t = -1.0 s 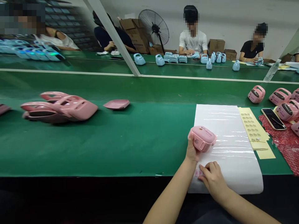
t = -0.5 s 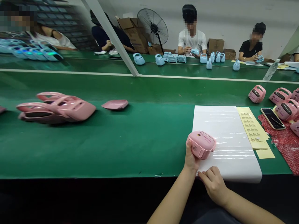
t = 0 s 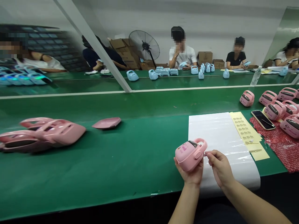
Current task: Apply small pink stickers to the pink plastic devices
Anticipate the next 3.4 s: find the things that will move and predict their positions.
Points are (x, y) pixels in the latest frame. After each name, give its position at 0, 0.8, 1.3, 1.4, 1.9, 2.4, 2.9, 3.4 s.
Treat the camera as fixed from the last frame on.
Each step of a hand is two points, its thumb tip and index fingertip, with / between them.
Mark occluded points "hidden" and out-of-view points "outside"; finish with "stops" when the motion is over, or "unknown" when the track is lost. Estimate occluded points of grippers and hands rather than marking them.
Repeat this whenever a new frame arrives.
pink plastic device with handle: (191, 155) (191, 156) (191, 156) (191, 156) (193, 154) (204, 155) (209, 159) (208, 159)
small pink sticker: (206, 154) (199, 155) (197, 154) (197, 154) (201, 154) hidden hidden hidden
left hand: (177, 154)/(189, 142) (179, 158)/(192, 147) (180, 155)/(193, 146) (181, 154)/(192, 146) (182, 150)/(190, 144) (210, 168)/(193, 145) (216, 170)/(202, 149) (214, 170)/(202, 149)
right hand: (207, 154)/(205, 156) (202, 155)/(198, 158) (201, 160)/(202, 144) (201, 158)/(201, 144) (203, 145)/(205, 147) (210, 146)/(206, 138) (211, 152)/(203, 147) (210, 150)/(207, 155)

